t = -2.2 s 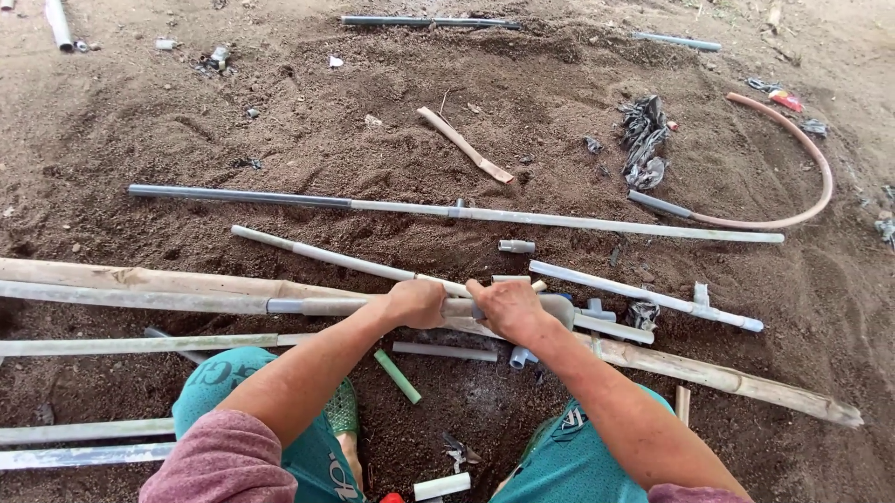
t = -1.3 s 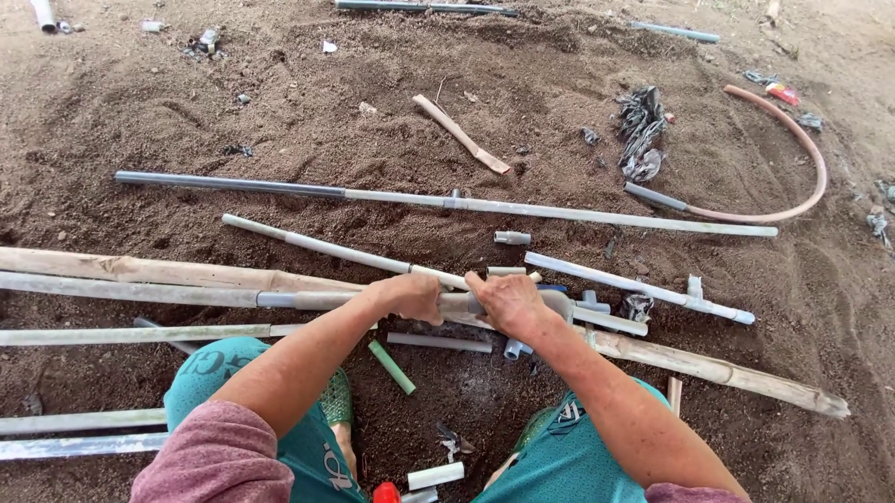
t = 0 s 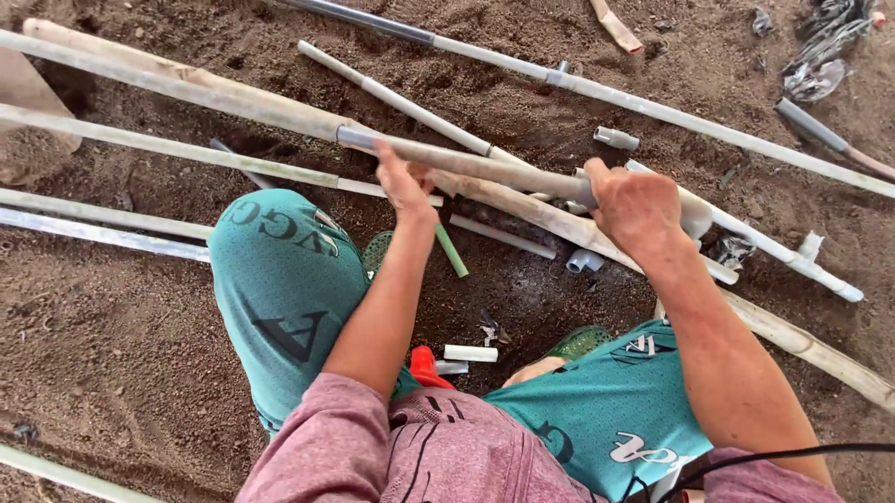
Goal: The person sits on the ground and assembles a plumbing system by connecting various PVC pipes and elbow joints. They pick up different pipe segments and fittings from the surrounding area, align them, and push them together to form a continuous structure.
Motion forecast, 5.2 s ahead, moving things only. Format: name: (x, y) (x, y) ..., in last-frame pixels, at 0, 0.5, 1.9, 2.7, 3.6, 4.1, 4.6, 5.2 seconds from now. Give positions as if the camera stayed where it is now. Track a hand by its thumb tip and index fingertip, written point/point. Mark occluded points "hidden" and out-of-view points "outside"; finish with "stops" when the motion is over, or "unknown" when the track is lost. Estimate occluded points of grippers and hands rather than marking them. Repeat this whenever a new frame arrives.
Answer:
long grey PVC pipe with elbow joint: (350, 137) (359, 146) (362, 145) (358, 153) (402, 170) (404, 167) (429, 171) (454, 173)
left hand: (376, 140)/(403, 156) (302, 118)/(325, 125) (452, 145)/(460, 146) (438, 150)/(447, 150) (433, 154)/(444, 152) (430, 151)/(441, 149) (559, 248)/(559, 236) (526, 220)/(510, 203)
right hand: (598, 205)/(608, 186) (609, 225)/(617, 202) (539, 224)/(549, 202) (553, 201)/(542, 186) (521, 241)/(534, 226) (546, 208)/(542, 194) (544, 216)/(545, 208) (578, 200)/(572, 195)

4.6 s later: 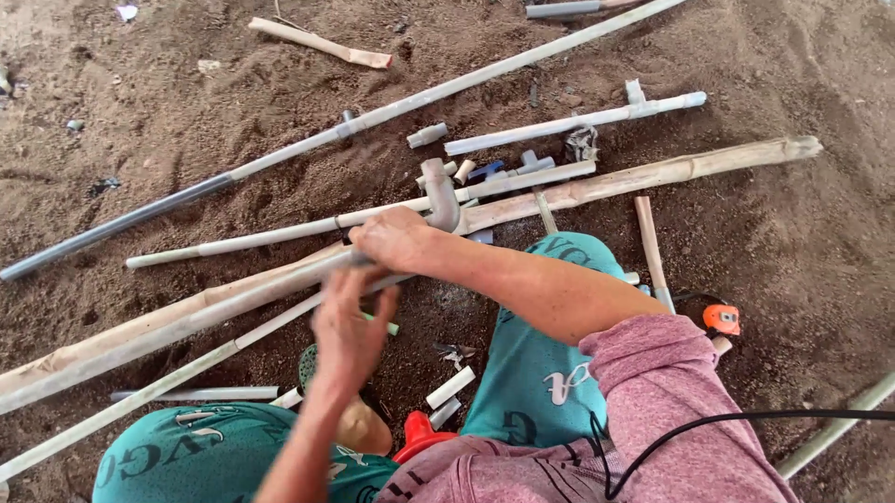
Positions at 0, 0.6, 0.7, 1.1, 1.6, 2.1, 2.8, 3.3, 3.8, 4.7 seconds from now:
long grey PVC pipe with elbow joint: (245, 300) (257, 292) (248, 294) (237, 295) (228, 298) (227, 305) (224, 317) (210, 303) (200, 312) (162, 341)
left hand: (385, 282)/(380, 271) (360, 271)/(341, 265) (361, 271)/(350, 261) (364, 270)/(355, 265) (361, 267)/(342, 270) (356, 266)/(345, 262) (360, 287)/(350, 289) (347, 253)/(340, 258) (344, 261)/(339, 269) (78, 339)/(35, 376)
right hand: (376, 253)/(374, 245) (378, 228)/(371, 228) (385, 236)/(380, 232) (380, 233)/(373, 233) (367, 228)/(361, 224) (377, 233)/(378, 240) (382, 247)/(372, 245) (380, 236)/(367, 231) (380, 249)/(370, 232) (379, 256)/(370, 238)

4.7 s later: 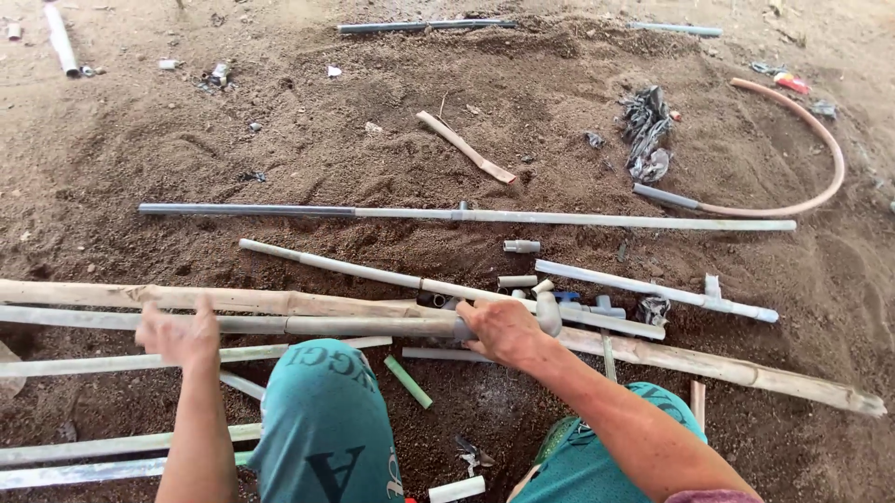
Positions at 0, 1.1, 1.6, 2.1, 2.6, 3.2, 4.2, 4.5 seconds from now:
long grey PVC pipe with elbow joint: (280, 324) (303, 326) (287, 338) (263, 349) (264, 345) (294, 331) (314, 316) (299, 312)
left hand: (209, 293)/(161, 307) (229, 320)/(241, 322) (173, 333)/(206, 328) (195, 340)/(222, 335) (273, 320)/(285, 324) (326, 306)/(312, 323) (392, 330)/(368, 315) (393, 318)/(364, 310)
right hand: (474, 336)/(476, 318) (523, 324)/(531, 300) (528, 329)/(535, 303) (526, 358)/(530, 331) (532, 359)/(534, 338) (524, 337)/(534, 319) (518, 293)/(521, 276) (623, 239)/(633, 230)

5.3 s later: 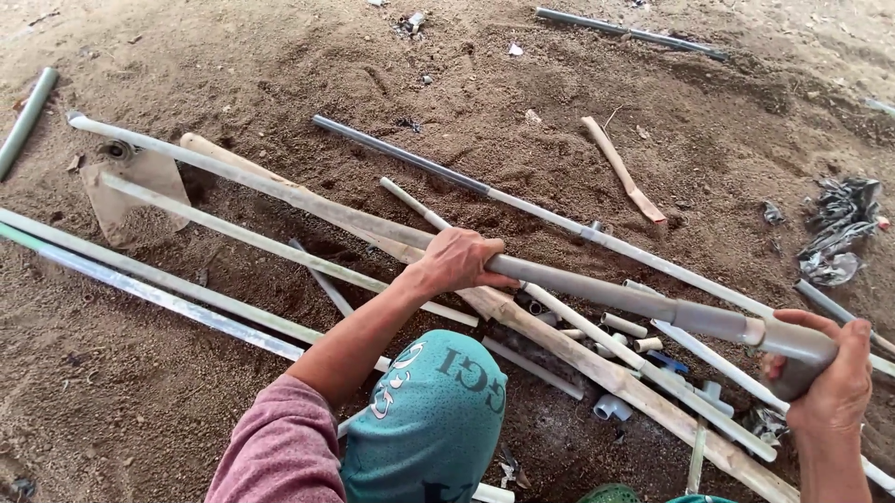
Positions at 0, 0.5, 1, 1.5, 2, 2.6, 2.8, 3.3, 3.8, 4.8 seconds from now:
long grey PVC pipe with elbow joint: (434, 245) (436, 242) (429, 233) (435, 234) (434, 235) (442, 231) (460, 234) (485, 249) (498, 252) (503, 242)
left hand: (514, 282)/(486, 262) (535, 294)/(515, 274) (561, 293)/(547, 279) (556, 291)/(543, 280) (526, 282)/(519, 265) (447, 251)/(438, 239) (460, 250)/(445, 244) (477, 262)/(467, 257) (489, 259)/(479, 255) (505, 264)/(496, 245)
right hand: (860, 316)/(780, 313) (842, 311)/(762, 302) (791, 293)/(726, 289) (742, 294)/(723, 295) (760, 289)/(729, 299) (813, 300)/(766, 308) (848, 307)/(796, 316) (866, 322)/(816, 329) (883, 340)/(837, 340) (795, 355)/(788, 336)

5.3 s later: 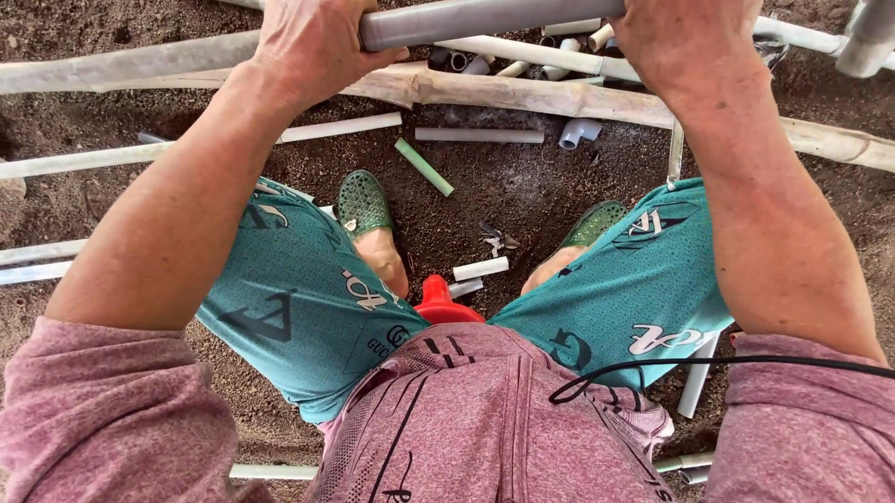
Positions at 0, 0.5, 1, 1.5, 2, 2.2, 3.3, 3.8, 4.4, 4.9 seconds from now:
long grey PVC pipe with elbow joint: (371, 31) (382, 36) (411, 57) (415, 46) (407, 35) (412, 30) hidden hidden (326, 67) (341, 83)
left hand: (393, 47)/(367, 29) (398, 61)/(383, 41) (419, 80)/(405, 56) (421, 61)/(405, 52) (388, 43)/(385, 35) (396, 38)/(386, 36) unknown

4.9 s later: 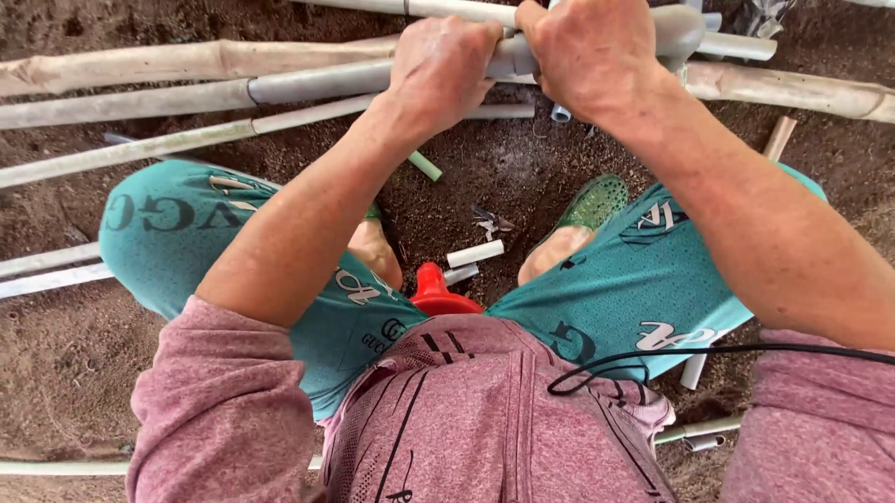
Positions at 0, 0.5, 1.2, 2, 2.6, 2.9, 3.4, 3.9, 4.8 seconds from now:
long grey PVC pipe with elbow joint: (308, 85) (318, 94) (316, 96) (301, 96) (316, 88) (320, 89) (361, 81) (413, 79) (403, 103)
left hand: (476, 70)/(480, 56) (479, 86)/(476, 79) (477, 79)/(480, 64) (489, 69)/(483, 66) (203, 25)/(152, 22) (238, 83)/(271, 71) (297, 72)/(331, 61) (377, 62)/(406, 63) (371, 70)/(399, 77)
right hand: (552, 41)/(550, 23) (546, 41)/(552, 38) (538, 78)/(544, 68) (541, 75)/(551, 66) (565, 82)/(573, 53) (572, 95)/(571, 68) (572, 84)/(595, 43) (534, 89)/(553, 61) (511, 114)/(532, 106)

